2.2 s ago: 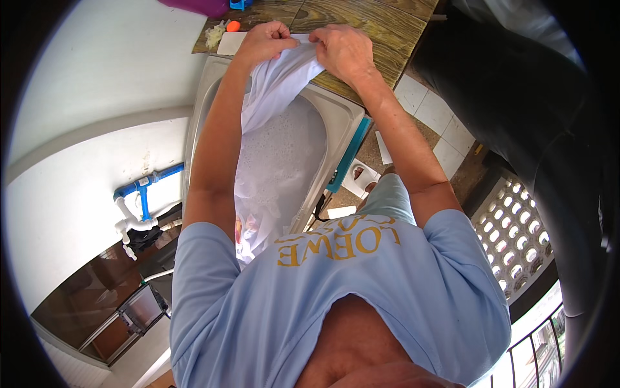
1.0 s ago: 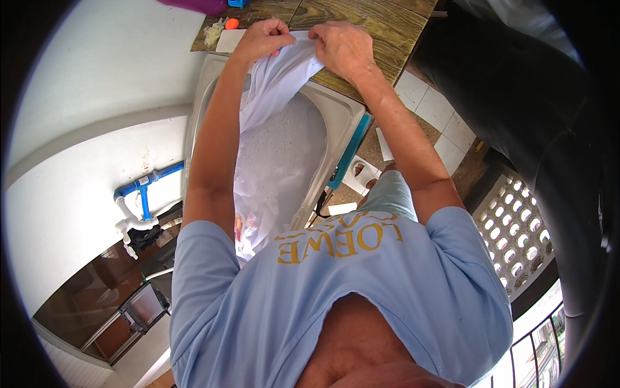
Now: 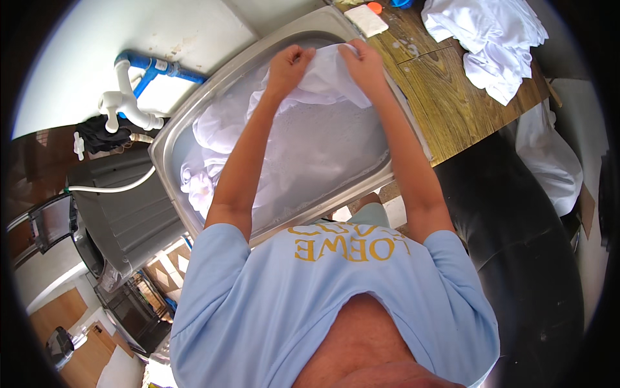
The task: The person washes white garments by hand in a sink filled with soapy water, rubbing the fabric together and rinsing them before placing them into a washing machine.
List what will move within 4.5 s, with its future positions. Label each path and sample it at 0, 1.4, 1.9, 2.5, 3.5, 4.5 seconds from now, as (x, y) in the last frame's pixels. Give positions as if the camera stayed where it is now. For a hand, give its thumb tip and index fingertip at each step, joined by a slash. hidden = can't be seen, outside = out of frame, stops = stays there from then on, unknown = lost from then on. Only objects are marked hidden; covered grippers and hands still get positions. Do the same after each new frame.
wet white garment: (315, 83) (291, 98) (298, 101) (299, 95) (280, 97) (297, 85)
left hand: (315, 54)/(310, 59) (351, 55)/(346, 58) (298, 52)/(296, 54) (286, 60)/(283, 76) (311, 45)/(309, 45) (285, 48)/(285, 58)
right hand: (340, 49)/(341, 49) (345, 45)/(336, 54) (321, 48)/(304, 61) (311, 46)/(307, 64) (324, 47)/(310, 58) (325, 39)/(312, 56)

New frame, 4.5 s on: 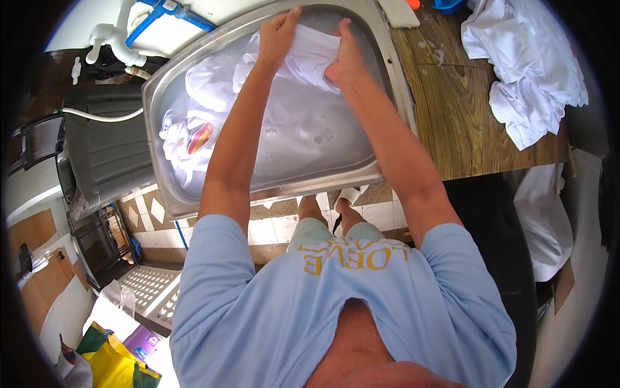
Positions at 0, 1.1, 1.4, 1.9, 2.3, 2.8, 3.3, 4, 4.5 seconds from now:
wet white garment: (302, 58) (280, 70) (278, 70) (300, 74) (272, 65) (306, 59) (305, 79) (288, 68) (274, 60)
left hand: (301, 17)/(299, 28) (335, 37)/(330, 36) (343, 36)/(339, 32) (323, 23)/(319, 27) (332, 23)/(329, 26) (309, 20)/(303, 37) (299, 50)/(292, 36) (384, 55)/(374, 60) (332, 23)/(328, 26)
right hand: (346, 19)/(327, 34) (344, 25)/(321, 33) (348, 30)/(330, 39) (335, 26)/(319, 37) (344, 28)/(324, 39) (345, 19)/(334, 27) (322, 50)/(329, 43) (355, 38)/(341, 36) (337, 26)/(315, 30)

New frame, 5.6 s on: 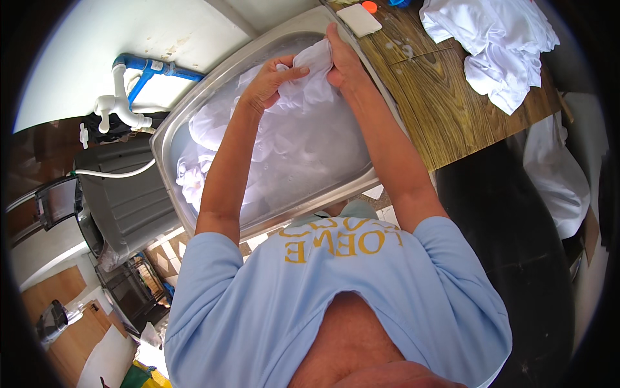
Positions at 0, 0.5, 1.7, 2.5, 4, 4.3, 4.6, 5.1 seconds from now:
wet white garment: (302, 85) (305, 80) (295, 76) (263, 99) (288, 91) (263, 96) stops
left hand: (305, 70)/(312, 63) (301, 62)/(305, 57) (302, 40)/(306, 33) (308, 50)/(305, 58) (288, 44)/(288, 58) (306, 56)/(307, 57) (308, 48)/(306, 49) (308, 50)/(307, 50)
right hand: (333, 24)/(314, 35) (330, 24)/(309, 34) (321, 35)/(296, 36) (310, 60)/(296, 71) (318, 45)/(304, 60) (320, 53)/(300, 57) (319, 53)/(302, 58) (315, 50)/(299, 60)

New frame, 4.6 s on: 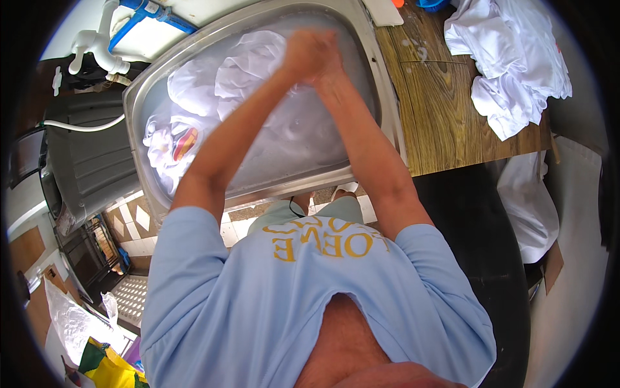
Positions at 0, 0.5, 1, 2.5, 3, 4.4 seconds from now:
wet white garment: (254, 66) (253, 63) (289, 60) (291, 58) (291, 63) (275, 62)
left hand: (318, 22)/(315, 22) (318, 24)/(315, 24) (299, 13)/(298, 26) (288, 31)/(280, 39) (293, 37)/(295, 38) (368, 17)/(363, 15)
right hand: (328, 30)/(308, 30) (324, 26)/(304, 32) (332, 23)/(312, 34) (324, 26)/(324, 29) (323, 21)/(327, 26) (347, 10)/(332, 9)

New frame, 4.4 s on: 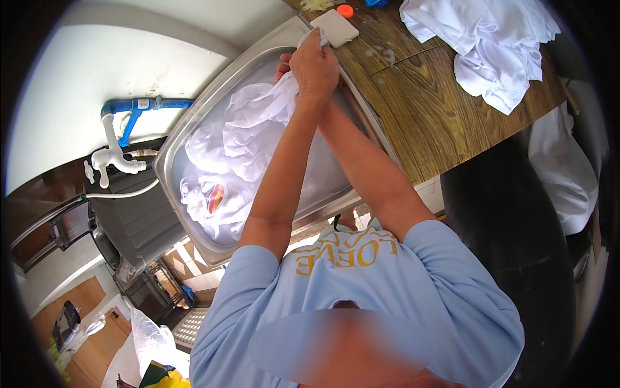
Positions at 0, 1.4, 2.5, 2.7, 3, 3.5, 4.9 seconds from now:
wet white garment: (263, 114) (251, 134) (245, 137) (243, 139) (239, 140) (244, 140) (260, 126)
left hand: (326, 42)/(322, 41) (290, 86)/(287, 81) (263, 98)/(261, 97) (270, 103)/(268, 100) (264, 103)/(261, 103) (271, 103)/(269, 100) (228, 106)/(239, 118)
right hand: (308, 41)/(297, 44) (274, 70)/(271, 89) (273, 91)/(260, 105) (271, 92)/(260, 107) (270, 96)/(263, 109) (273, 93)/(260, 108) (265, 86)/(263, 106)

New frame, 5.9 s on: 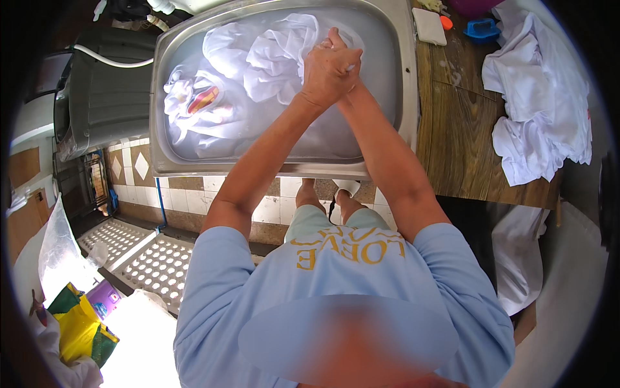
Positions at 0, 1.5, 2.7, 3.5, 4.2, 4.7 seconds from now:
wet white garment: (279, 58) (282, 52) (289, 55) (306, 52) (303, 51) (291, 52)
left hand: (331, 37)/(330, 39) (353, 22)/(357, 40) (383, 54)/(367, 57) (294, 26)/(295, 36) (291, 28)/(295, 38) (385, 60)/(374, 65)
right hand: (332, 33)/(313, 42) (356, 29)/(344, 27) (362, 28)/(343, 34) (376, 16)/(355, 28) (380, 15)/(357, 26) (362, 25)/(342, 31)

